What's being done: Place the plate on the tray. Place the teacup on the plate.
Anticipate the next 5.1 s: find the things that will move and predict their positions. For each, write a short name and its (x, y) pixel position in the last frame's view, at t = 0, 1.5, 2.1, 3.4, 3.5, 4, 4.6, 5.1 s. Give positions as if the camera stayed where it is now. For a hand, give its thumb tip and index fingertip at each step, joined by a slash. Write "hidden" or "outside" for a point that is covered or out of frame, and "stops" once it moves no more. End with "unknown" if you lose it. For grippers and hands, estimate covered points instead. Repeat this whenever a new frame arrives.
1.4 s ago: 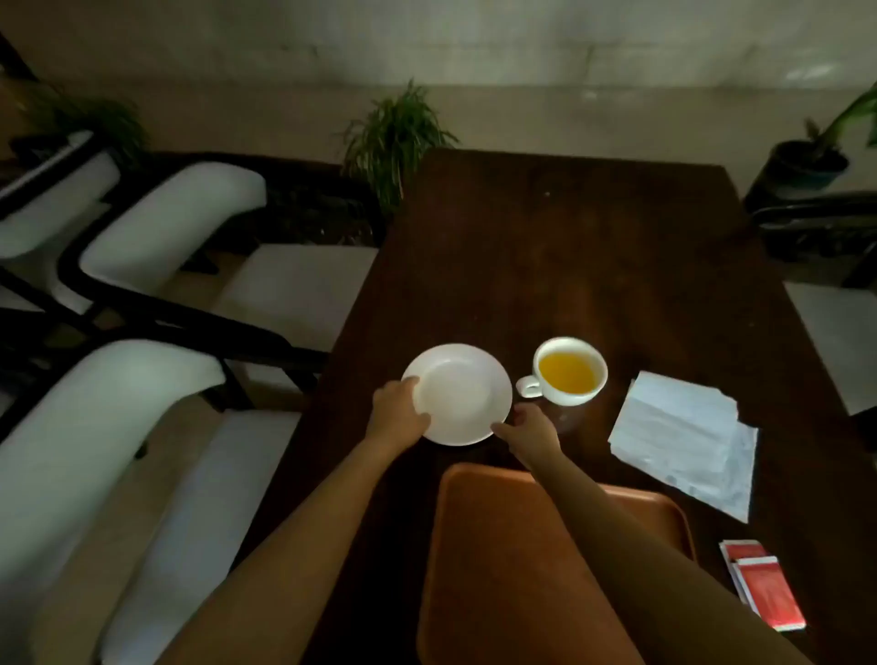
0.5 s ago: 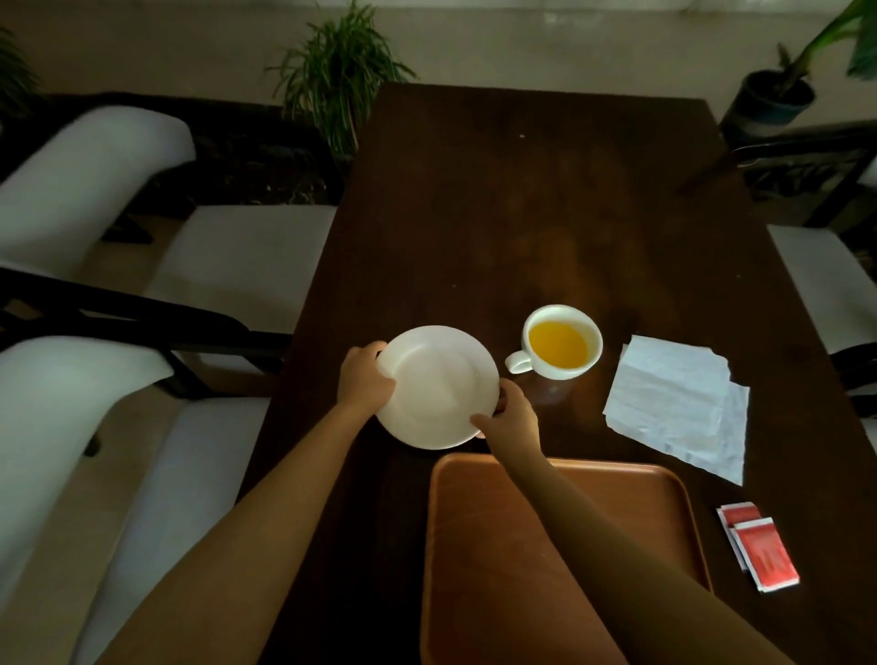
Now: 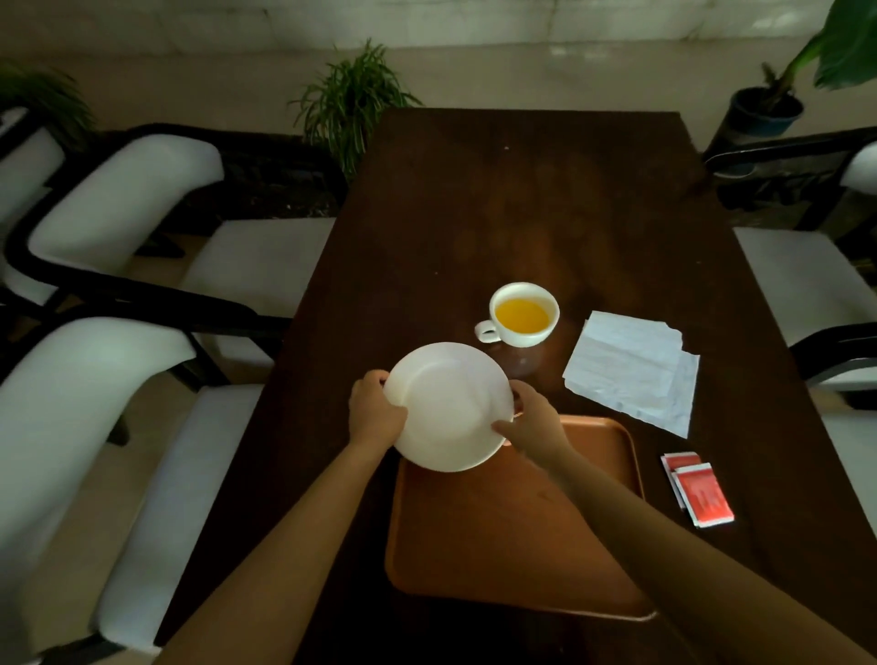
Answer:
white plate: (448, 407) (472, 516) stops
white teacup with tea: (523, 314) (523, 314) (524, 315) (488, 365) (481, 385) (460, 498) (462, 516) (455, 512)
left hand: (401, 410)/(391, 379) (458, 455)/(415, 398) (506, 341)/(484, 287) (495, 406)/(453, 344) (493, 428)/(443, 365) (494, 552)/(427, 484) (503, 567)/(431, 498) (484, 586)/(411, 504)
right hand: (490, 423)/(500, 387) (527, 433)/(559, 395) (514, 342)/(555, 302) (492, 409)/(509, 342) (488, 431)/(500, 360) (478, 552)/(477, 462) (480, 572)/(479, 477) (521, 537)/(523, 443)

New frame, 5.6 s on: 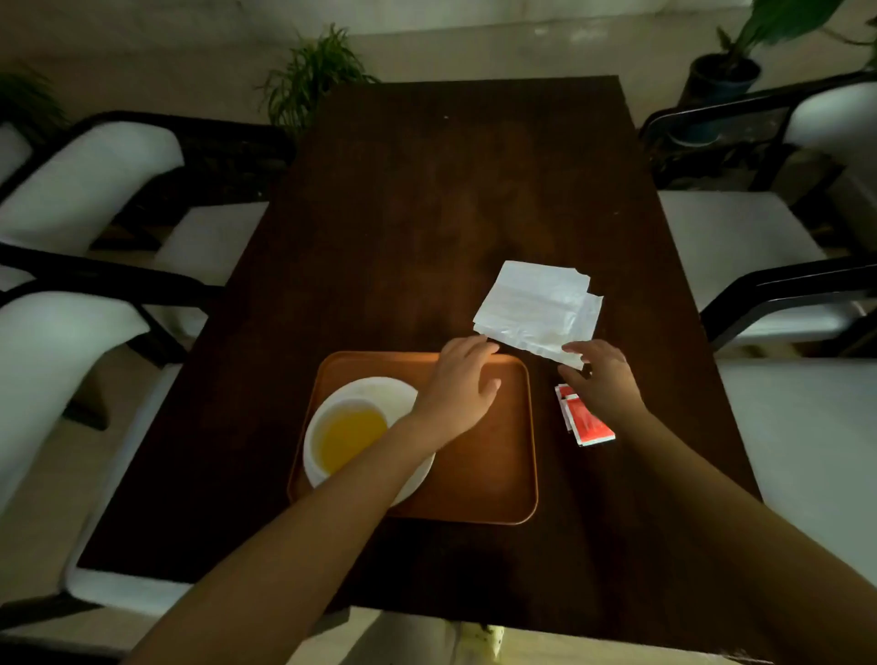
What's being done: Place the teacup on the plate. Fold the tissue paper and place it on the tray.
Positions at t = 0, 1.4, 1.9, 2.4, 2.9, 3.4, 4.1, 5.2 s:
white tissue paper: (532, 304) (546, 274) (542, 275) (543, 275) (545, 261) (521, 319) (482, 414) (477, 427)
white tissue paper: (581, 324) (581, 324) (581, 324) (581, 324) (581, 324) (581, 324) (581, 324) (545, 314)
left hand: (496, 375)/(496, 338) (527, 241)/(536, 231) (524, 296)/(529, 289) (529, 285)/(527, 295) (522, 260)/(526, 258) (494, 330)/(488, 318) (464, 434)/(456, 398) (556, 332)/(557, 326)
right hand: (562, 366)/(564, 347) (575, 269)/(576, 267) (559, 307)/(559, 298) (568, 296)/(564, 298) (567, 242)/(573, 238) (548, 277)/(544, 282) (504, 367)/(507, 364) (589, 333)/(579, 328)

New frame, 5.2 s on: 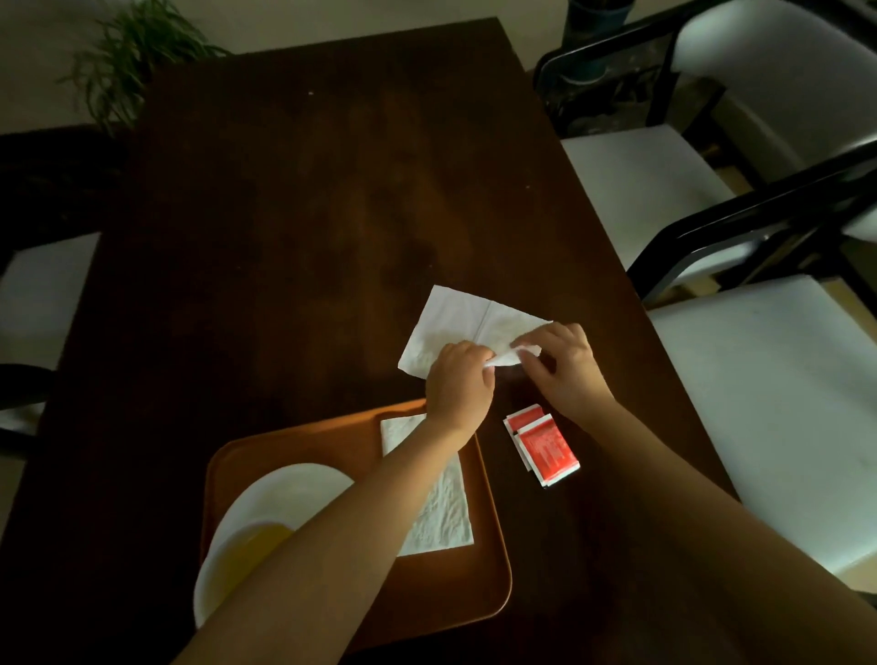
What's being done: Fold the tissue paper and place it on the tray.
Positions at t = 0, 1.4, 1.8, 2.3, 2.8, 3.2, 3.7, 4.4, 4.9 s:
white tissue paper: (474, 332) (487, 272) (486, 316) (471, 322) (477, 322) (461, 391) (433, 476) (417, 491) (427, 484)
left hand: (491, 356)/(490, 346) (441, 272)/(450, 254) (439, 325)/(444, 312) (451, 346)/(455, 317) (462, 330)/(463, 328) (425, 405)/(428, 397) (402, 494)/(388, 480) (406, 526)/(391, 482) (398, 484)/(381, 440)
right hand: (527, 349)/(515, 343) (519, 258)/(516, 256) (517, 304)/(521, 319) (511, 346)/(510, 318) (515, 326)/(510, 325) (501, 348)/(495, 353) (460, 404)/(456, 401) (425, 458)/(415, 425) (469, 439)/(469, 427)

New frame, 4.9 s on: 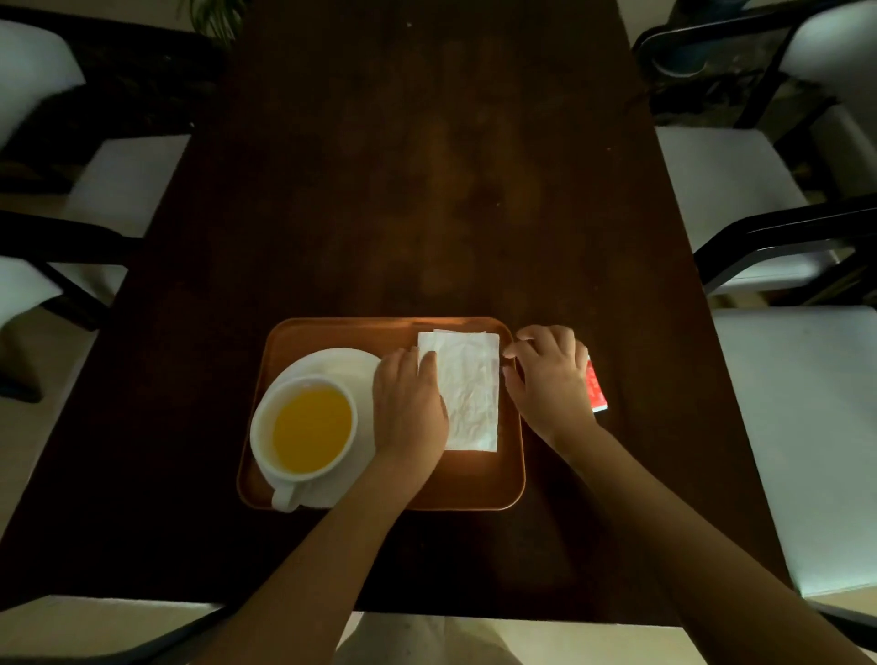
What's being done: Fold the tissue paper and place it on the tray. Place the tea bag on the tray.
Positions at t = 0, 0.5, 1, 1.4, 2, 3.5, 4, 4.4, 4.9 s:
red tea bag packets: (595, 388) (595, 388) (595, 388) (595, 388) (595, 388) (572, 369) (573, 374) (599, 378) (535, 434)
left hand: (437, 384)/(428, 342) (447, 365)/(438, 324) (453, 358)/(458, 321) (460, 350)/(452, 307) (451, 360)/(433, 317) (549, 350)/(564, 310) (564, 361)/(571, 344) (586, 361)/(594, 344) (509, 417)/(534, 414)
right hand: (510, 359)/(510, 351) (507, 358)/(506, 349) (510, 358)/(511, 346) (503, 352)/(509, 325) (494, 320)/(490, 324) (553, 383)/(598, 350) (555, 395)/(593, 359) (635, 370)/(593, 371) (534, 469)/(514, 423)

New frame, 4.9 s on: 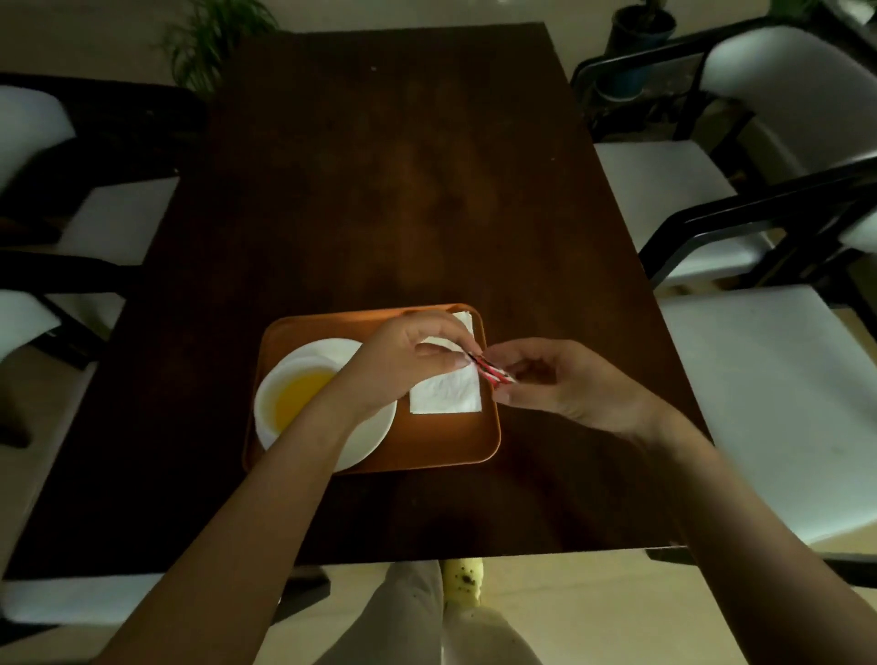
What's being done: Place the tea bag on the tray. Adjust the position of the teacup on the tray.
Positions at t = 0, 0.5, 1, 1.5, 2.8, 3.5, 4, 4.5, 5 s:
white teacup with tea: (302, 403) (302, 403) (302, 403) (302, 403) (302, 403) (302, 403) (307, 400) (320, 387) (321, 393)
red tea bag packets: (492, 369) (445, 411) (444, 419) (452, 433) stops
left hand: (470, 357)/(486, 346) (436, 402)/(430, 388) (435, 395)/(443, 373) (444, 416)/(446, 399) (434, 395)/(435, 358) (330, 459)/(240, 419) (318, 443)/(261, 391) (302, 428)/(299, 347) (296, 433)/(306, 350)
right hand: (492, 394)/(476, 365) (432, 432)/(465, 379) (471, 380)/(462, 369) (485, 419)/(481, 419) (467, 373)/(467, 347) (358, 409)/(339, 343) (338, 428)/(319, 358) (317, 432)/(346, 354) (305, 438)/(349, 367)

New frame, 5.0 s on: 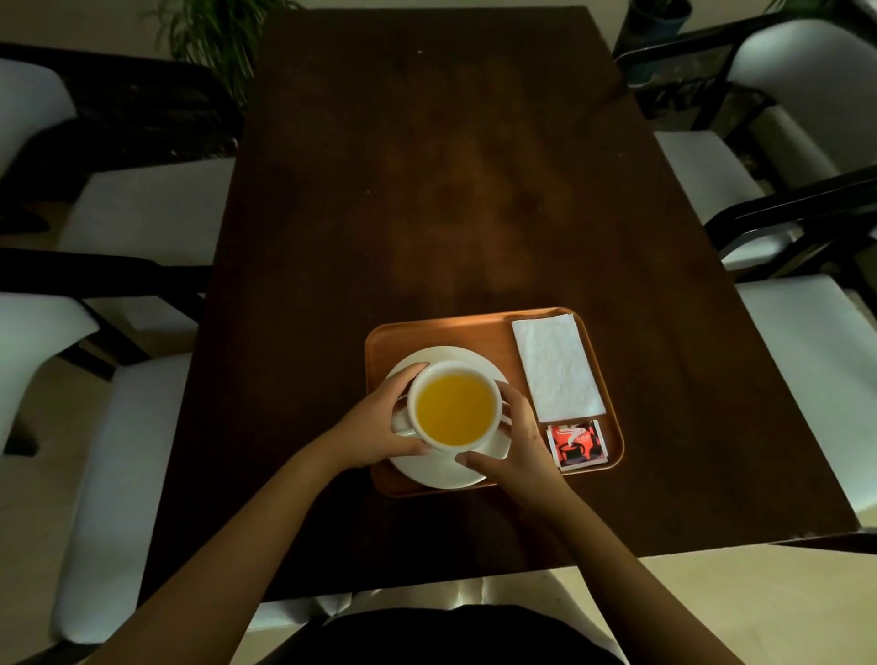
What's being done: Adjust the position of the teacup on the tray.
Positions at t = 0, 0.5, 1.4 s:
left hand: (438, 448)/(429, 361) (421, 425)/(420, 351) (399, 366)/(412, 341)
right hand: (450, 453)/(486, 380) (466, 453)/(494, 382) (499, 443)/(512, 403)

